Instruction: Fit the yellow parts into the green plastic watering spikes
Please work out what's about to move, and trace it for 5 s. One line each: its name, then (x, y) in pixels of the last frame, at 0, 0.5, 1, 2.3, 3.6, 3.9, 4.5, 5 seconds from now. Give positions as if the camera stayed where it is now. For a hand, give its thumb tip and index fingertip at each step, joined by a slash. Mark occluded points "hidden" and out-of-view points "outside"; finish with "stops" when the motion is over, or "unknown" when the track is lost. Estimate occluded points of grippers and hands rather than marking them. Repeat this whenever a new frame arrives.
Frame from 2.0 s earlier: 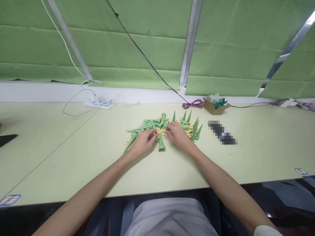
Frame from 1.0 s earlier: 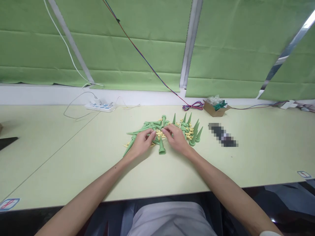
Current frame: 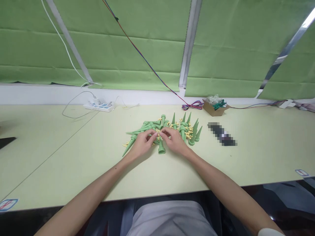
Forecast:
green plastic watering spike: (161, 147) (161, 147) (161, 147) (161, 144) (155, 133) stops
small yellow valve part: (160, 133) (164, 128) (164, 129) (165, 128) (161, 131) stops
left hand: (159, 133)/(158, 139) (158, 133)/(156, 140) (162, 139)/(161, 144) (162, 144)/(163, 145) (158, 131)/(153, 126) (159, 132)/(155, 127) (159, 133)/(155, 129) (159, 134)/(157, 128)
right hand: (160, 133)/(162, 138) (164, 128)/(165, 133) (164, 128)/(164, 133) (166, 126)/(166, 131) (161, 131)/(163, 137) stops

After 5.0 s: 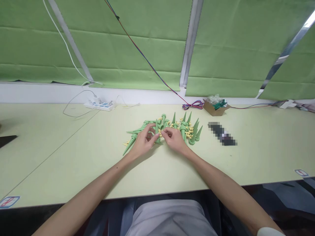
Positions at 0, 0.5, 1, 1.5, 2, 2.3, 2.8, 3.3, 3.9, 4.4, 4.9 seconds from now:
green plastic watering spike: (157, 131) (159, 130) (158, 132) (158, 139) (160, 135) (160, 130) (158, 133) (159, 134) stops
left hand: (160, 134)/(157, 128) (158, 130)/(156, 126) (158, 127)/(159, 144) (160, 132)/(161, 141) (162, 136)/(153, 143) (161, 135)/(157, 136) (159, 127)/(160, 141) (162, 133)/(159, 138) (162, 136)/(159, 138) (162, 136)/(160, 128) (158, 128)/(159, 141)
right hand: (161, 132)/(164, 137) (163, 128)/(166, 134) (164, 128)/(164, 135) (162, 129)/(164, 136) (164, 128)/(167, 135) (165, 126)/(167, 133) (163, 129)/(163, 135) (162, 129)/(165, 136) (163, 129)/(167, 136) stops

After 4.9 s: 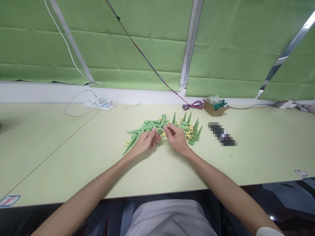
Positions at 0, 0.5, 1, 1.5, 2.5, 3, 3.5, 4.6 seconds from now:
green plastic watering spike: (159, 131) (161, 134) (160, 133) (160, 131) (159, 131) (162, 129) (160, 138) (158, 135)
left hand: (158, 128)/(159, 141) (160, 131)/(158, 141) (160, 137)/(158, 136) (158, 133)/(159, 130) (161, 136)/(159, 137) (157, 131)/(156, 134) (162, 134)/(156, 142) (159, 127)/(158, 139)

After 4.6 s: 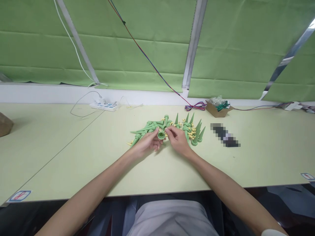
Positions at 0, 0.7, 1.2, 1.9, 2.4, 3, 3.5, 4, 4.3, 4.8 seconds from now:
left hand: (162, 128)/(161, 139) (164, 135)/(159, 140) (163, 133)/(161, 130) (166, 135)/(161, 141) (164, 136)/(163, 133) (157, 126)/(160, 140) (163, 130)/(162, 141) (164, 136)/(162, 138) (163, 136)/(162, 136) (163, 129)/(165, 142)

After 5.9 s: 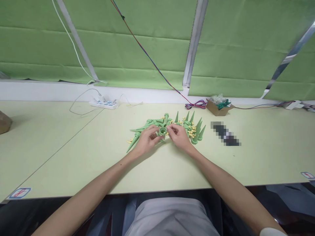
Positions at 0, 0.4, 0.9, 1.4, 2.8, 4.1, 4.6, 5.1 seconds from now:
left hand: (164, 136)/(162, 135) (162, 127)/(162, 139) (164, 130)/(164, 139) (164, 136)/(161, 138) (165, 135)/(160, 137) (163, 131)/(161, 136) (164, 135)/(162, 136) (164, 128)/(163, 139)

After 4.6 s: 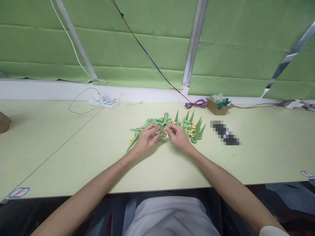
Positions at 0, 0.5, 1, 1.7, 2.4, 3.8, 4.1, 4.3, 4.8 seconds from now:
green plastic watering spike: (161, 130) (162, 130) (164, 135) (164, 129) (162, 134) (162, 132) (164, 137) (164, 136) (162, 133)
left hand: (164, 134)/(162, 135) (163, 127)/(163, 138) (166, 135)/(162, 135) (161, 125)/(162, 138) (163, 129)/(164, 136) (163, 129)/(163, 141) (165, 132)/(160, 142) (166, 135)/(160, 140) (164, 136)/(158, 139)

